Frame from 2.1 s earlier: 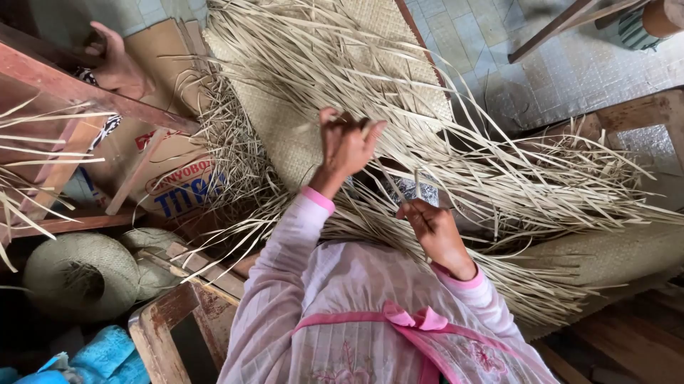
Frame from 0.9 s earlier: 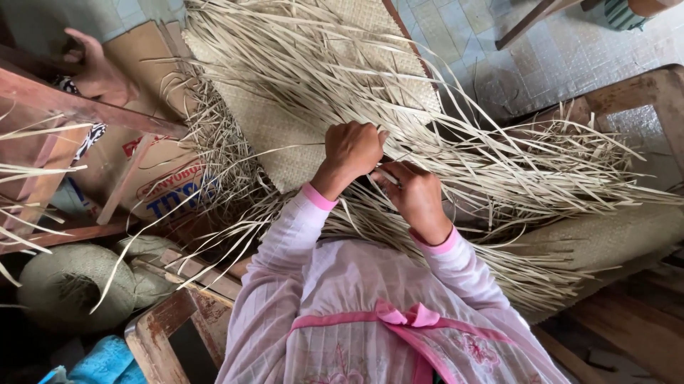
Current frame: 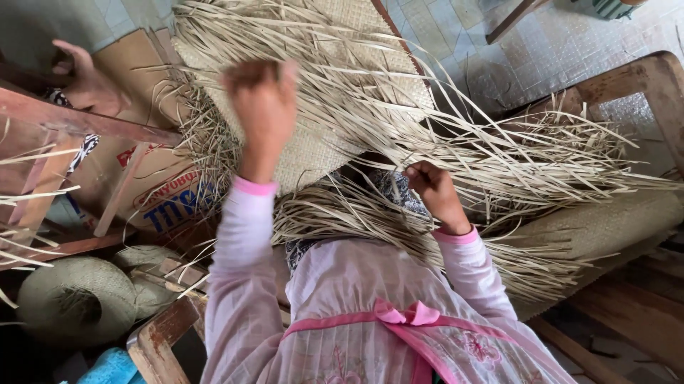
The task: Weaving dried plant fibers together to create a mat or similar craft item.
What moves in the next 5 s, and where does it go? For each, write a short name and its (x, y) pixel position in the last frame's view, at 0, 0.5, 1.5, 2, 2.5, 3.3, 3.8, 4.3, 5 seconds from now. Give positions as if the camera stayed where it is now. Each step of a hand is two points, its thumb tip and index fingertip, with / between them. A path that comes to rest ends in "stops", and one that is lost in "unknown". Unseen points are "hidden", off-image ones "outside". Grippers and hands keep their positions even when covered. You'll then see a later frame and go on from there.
small flat wooden weaving tool: hidden hidden (373, 185) (358, 193) (370, 171) (338, 101) hidden hidden hidden
left hand: (287, 66)/(283, 88) (413, 153)/(393, 158) (402, 116)/(384, 150) (393, 124)/(380, 145) (395, 119)/(398, 133) (349, 85)/(337, 122) (393, 126)/(373, 151) (372, 108)/(353, 123) (412, 157)/(391, 161)
right hand: (408, 173)/(404, 176) (399, 186)/(399, 189) (415, 164)/(412, 167) (416, 174)/(422, 185) (450, 163)/(468, 177) (536, 192)/(551, 197) (399, 155)/(398, 135) (404, 188)/(402, 194) (392, 169)/(392, 177)

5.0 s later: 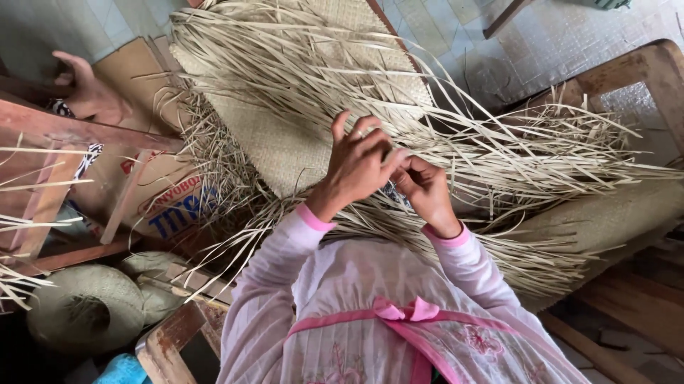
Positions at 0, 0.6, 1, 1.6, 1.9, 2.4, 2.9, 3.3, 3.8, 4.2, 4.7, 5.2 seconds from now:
small flat wooden weaving tool: hidden (385, 147) (288, 87) (415, 179) (420, 165) (405, 163) (307, 109) (314, 135) (379, 153) (374, 148) (259, 109) (393, 166)
partly woven mat with loose fiber strands: (329, 96) (326, 92) (326, 92) (324, 95) (322, 96) (322, 98) (319, 100) (315, 96) stops
left hand: (409, 152)/(388, 157) (401, 141)/(383, 149) (298, 75)/(293, 94) (419, 169)/(411, 173) (432, 158)/(408, 170) (419, 159)/(401, 171) (328, 102)/(304, 110) (338, 129)/(335, 133) (402, 142)/(392, 161) (395, 142)/(383, 160) (270, 92)/(277, 120) (413, 151)/(402, 150)
right hand: (390, 165)/(390, 173) (389, 171)/(388, 174) (402, 190)/(402, 198) (420, 180)/(420, 186) (407, 182)/(404, 192) (409, 182)/(405, 190) (399, 194)/(394, 205) (404, 160)/(396, 167) (396, 167)/(392, 178) (396, 179)/(391, 189) (447, 174)/(435, 179) (409, 151)/(411, 159)

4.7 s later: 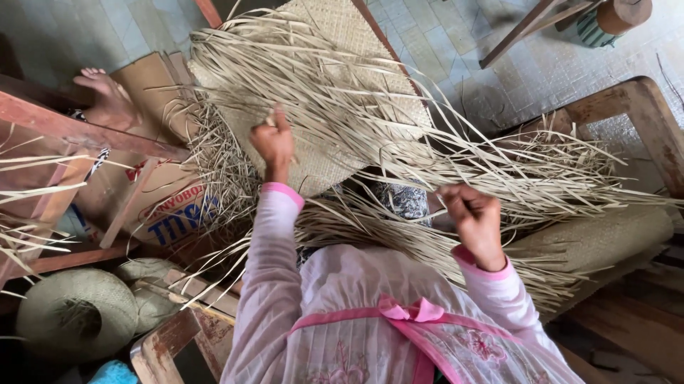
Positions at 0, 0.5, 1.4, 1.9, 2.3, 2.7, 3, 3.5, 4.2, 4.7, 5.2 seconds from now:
small flat wooden weaving tool: (271, 121) (396, 175) (393, 161) (347, 131) hidden hidden hidden (267, 167) (331, 169) (403, 172) (304, 107)
left hand: (284, 105)/(288, 131) (415, 163)/(405, 162) (409, 156)/(393, 160) (365, 122)/(351, 132) (276, 96)/(274, 92) (376, 128)/(366, 107) (320, 104)/(320, 103) (321, 140)/(308, 149) (280, 150)/(276, 160) (424, 164)/(410, 172) (323, 100)/(312, 107)
right hand: (445, 187)/(434, 191) (410, 165)/(412, 173) (397, 181)/(400, 180) (385, 198)/(387, 199) (405, 179)/(404, 180) (389, 161)/(388, 159) (419, 180)/(416, 172) (419, 167)/(418, 170) (400, 165)/(400, 168) (413, 180)/(416, 188) (426, 199)/(422, 202)

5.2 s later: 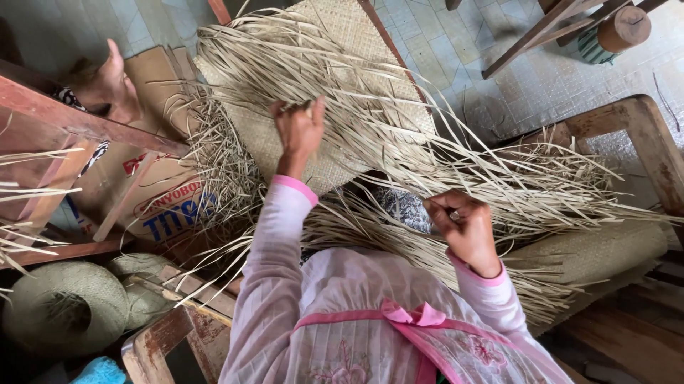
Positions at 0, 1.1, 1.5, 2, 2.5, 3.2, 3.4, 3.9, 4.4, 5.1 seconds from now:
small flat wooden weaving tool: (309, 108) (407, 180) (402, 170) (340, 115) (353, 125) (375, 143) (382, 148) (396, 165) hidden hidden
left hand: (329, 102)/(317, 108) (427, 175)/(413, 179) (421, 164)/(401, 177) (357, 99)/(342, 112) (390, 141)/(389, 149) (306, 75)/(303, 82) (405, 150)/(400, 153) (418, 160)/(399, 175) (324, 94)/(304, 109) (357, 108)/(338, 122)
right hand: (428, 205)/(425, 207) (419, 186)/(419, 192) (415, 199)/(414, 206) (433, 235)/(433, 242) (420, 192)/(422, 194) (440, 208)/(439, 205) (422, 187)/(423, 185) (412, 196)/(411, 199) (476, 240)/(471, 244) (422, 193)/(420, 190)

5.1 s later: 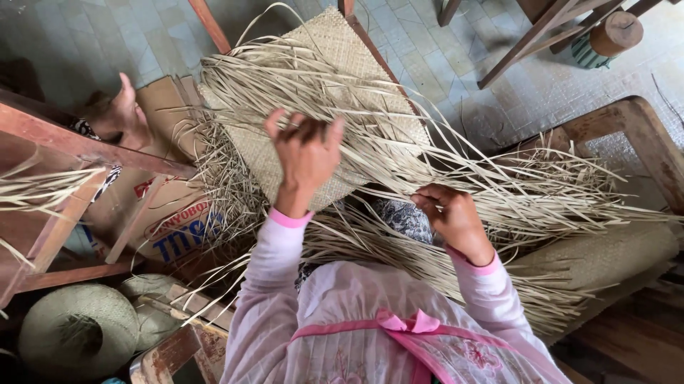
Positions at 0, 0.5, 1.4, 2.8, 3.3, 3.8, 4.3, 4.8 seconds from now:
small flat wooden weaving tool: hidden (296, 120) (390, 179) (359, 144) (396, 166) (379, 156) (362, 146) (343, 135)
left hand: (345, 121)/(329, 136) (311, 103)/(304, 116) (408, 173)/(392, 179) (380, 137)/(365, 148) (414, 160)/(400, 171) (399, 152)/(383, 161) (316, 109)/(313, 115) (365, 129)/(352, 137)
right hand: (415, 199)/(413, 197) (418, 189)/(414, 191) (404, 199)/(404, 202) (411, 196)/(410, 193) (407, 192)/(410, 186) (403, 205)/(406, 213) (410, 202)/(411, 206) (419, 206)/(417, 208)

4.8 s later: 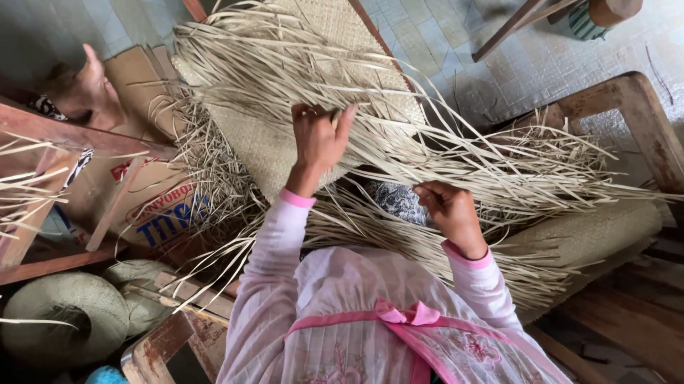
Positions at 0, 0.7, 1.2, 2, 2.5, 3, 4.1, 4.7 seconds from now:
small flat wooden weaving tool: (337, 117) (411, 179) (320, 112) (378, 157) (409, 169) (342, 116) (369, 191) (396, 161)
left hand: (360, 112)/(346, 120) (432, 178)/(411, 186) (336, 97)/(327, 105) (401, 145)/(390, 156) (428, 165)/(410, 176) (357, 107)/(348, 122) (367, 135)/(377, 141) (415, 158)/(396, 166)
right hand: (417, 193)/(415, 194) (412, 200)/(414, 209) (424, 230)/(424, 241) (423, 189)/(423, 192) (417, 196)/(418, 203) (459, 223)/(455, 229) (400, 163)/(401, 163) (393, 179)/(396, 187)

